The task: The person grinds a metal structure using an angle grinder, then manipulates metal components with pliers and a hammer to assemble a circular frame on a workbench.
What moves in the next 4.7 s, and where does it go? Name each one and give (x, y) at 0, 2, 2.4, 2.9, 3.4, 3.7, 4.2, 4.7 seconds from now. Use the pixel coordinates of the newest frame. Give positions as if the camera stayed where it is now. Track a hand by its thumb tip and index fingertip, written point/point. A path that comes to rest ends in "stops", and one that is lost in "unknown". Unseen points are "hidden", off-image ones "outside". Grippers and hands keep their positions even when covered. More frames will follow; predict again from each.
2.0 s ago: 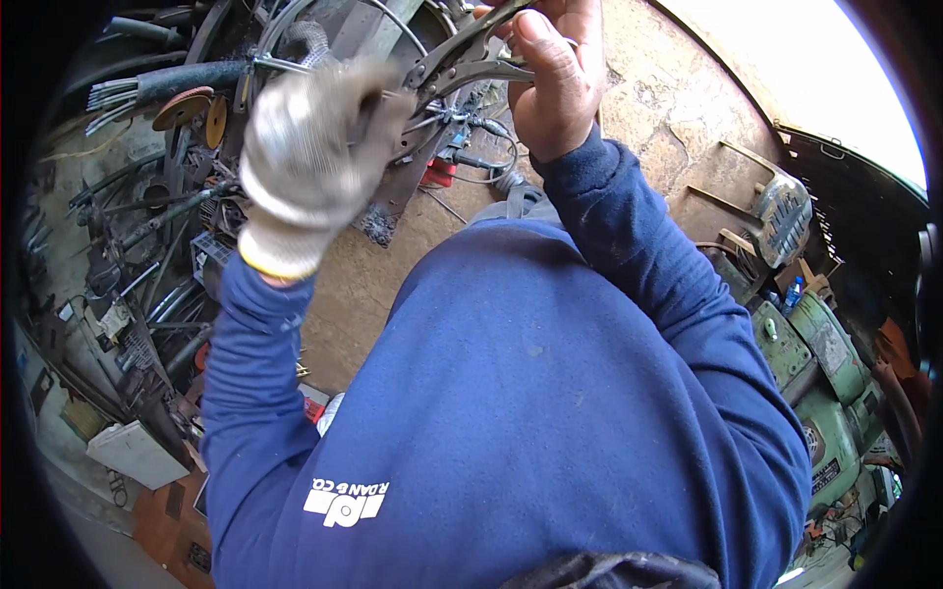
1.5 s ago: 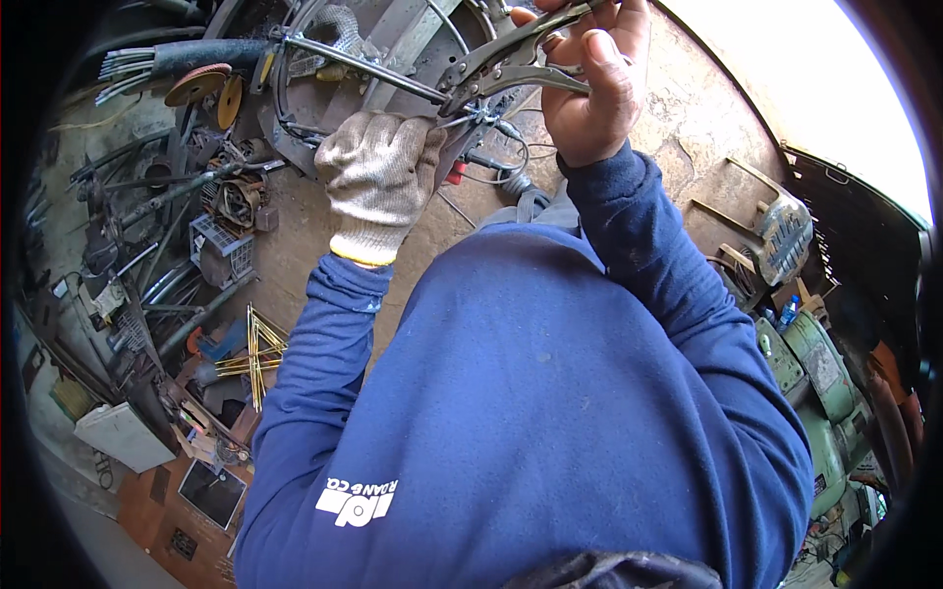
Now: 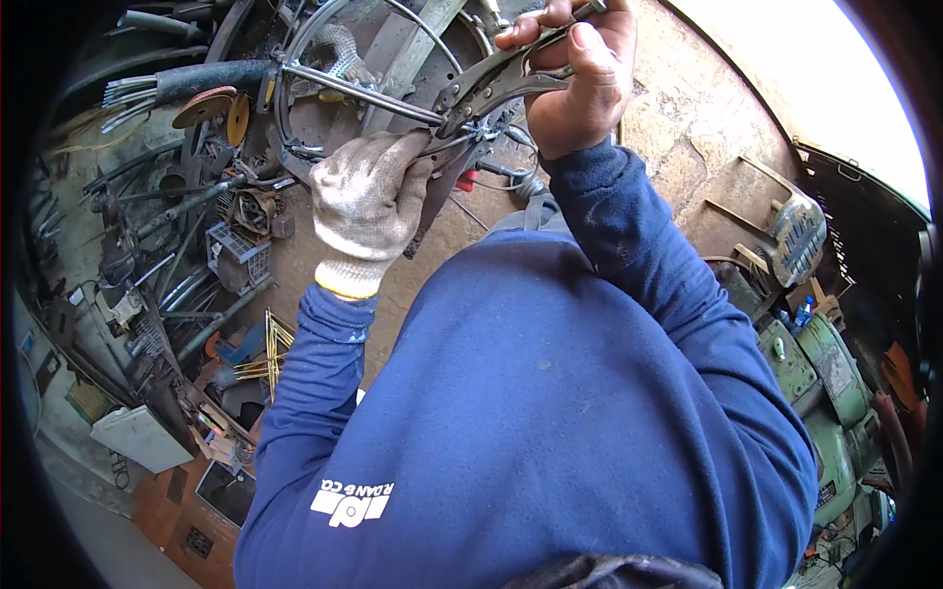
dark steel locking pliers: (504, 77) (490, 68) (509, 47) (495, 65) stops
left hand: (418, 161)/(422, 138) (419, 108)/(410, 76) (500, 78)/(497, 19) (333, 102)/(289, 62) (434, 120)/(391, 67) (429, 117)/(392, 66) (408, 122)/(370, 76) (392, 133)/(352, 86)
right hand: (579, 26)/outside (563, 0)/outside outside (677, 73)/(655, 52) (635, 171)/(635, 167) (650, 198)/(653, 195) (678, 273)/(679, 278) (668, 274)/(668, 277)

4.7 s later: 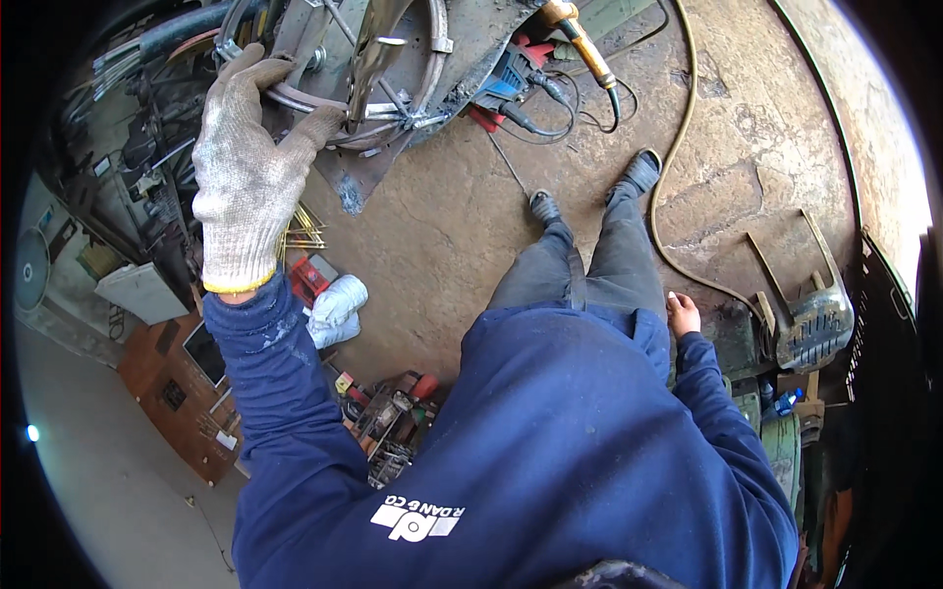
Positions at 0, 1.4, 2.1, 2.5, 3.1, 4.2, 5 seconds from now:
ball-peen hammer: hidden hidden hidden hidden outside (515, 294) (510, 229)
left hand: (323, 110)/(281, 62) (329, 98)/(274, 69) (275, 99)/(251, 76) (275, 95)/(251, 74) outside (423, 294)/(437, 268) (360, 85)/(332, 26)
right hand: (669, 291)/(669, 293) (710, 225)/(708, 230) (670, 221)/(675, 228) (715, 133)/(720, 137) (736, 203)/(733, 209) (462, 275)/(488, 238) (485, 243)/(500, 210)

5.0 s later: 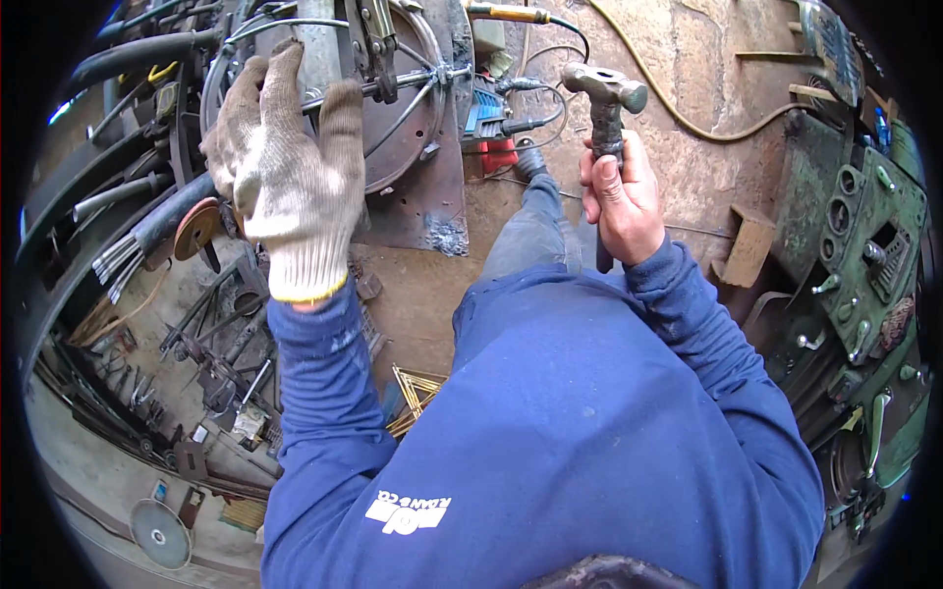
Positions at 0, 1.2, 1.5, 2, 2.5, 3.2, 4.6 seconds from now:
ball-peen hammer: (606, 135) (482, 138) (500, 146) (540, 158) (529, 151) (539, 151) (530, 135)
left hand: (365, 93)/(302, 49) (385, 155)/(331, 25) (380, 152)/(341, 22) (383, 154)/(342, 22) (390, 163)/(335, 27) (388, 139)/(355, 12) (382, 123)/(324, 16)
right hand: (599, 157)/(582, 140) (482, 164)/(469, 153) (500, 172)/(483, 155) (529, 179)/(514, 157) (528, 167)/(504, 148) (537, 169)/(514, 151) (545, 139)/(501, 127)

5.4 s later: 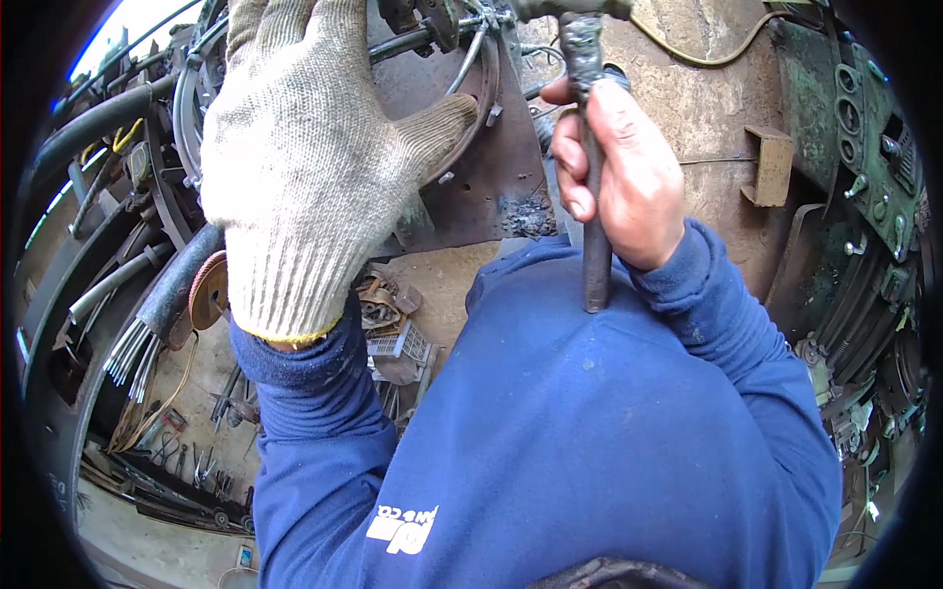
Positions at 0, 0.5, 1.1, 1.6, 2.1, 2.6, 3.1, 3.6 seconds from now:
ball-peen hammer: (585, 81) (588, 79) (621, 65) (573, 76) (623, 68) (618, 70) (676, 70) (626, 71)
right hand: (592, 85)/(538, 103) (604, 79)/(546, 94) (618, 96)/(578, 78) (592, 111)/(548, 89) (634, 105)/(583, 86) (617, 109)/(571, 94) (664, 98)/(612, 87) (627, 112)/(578, 93)

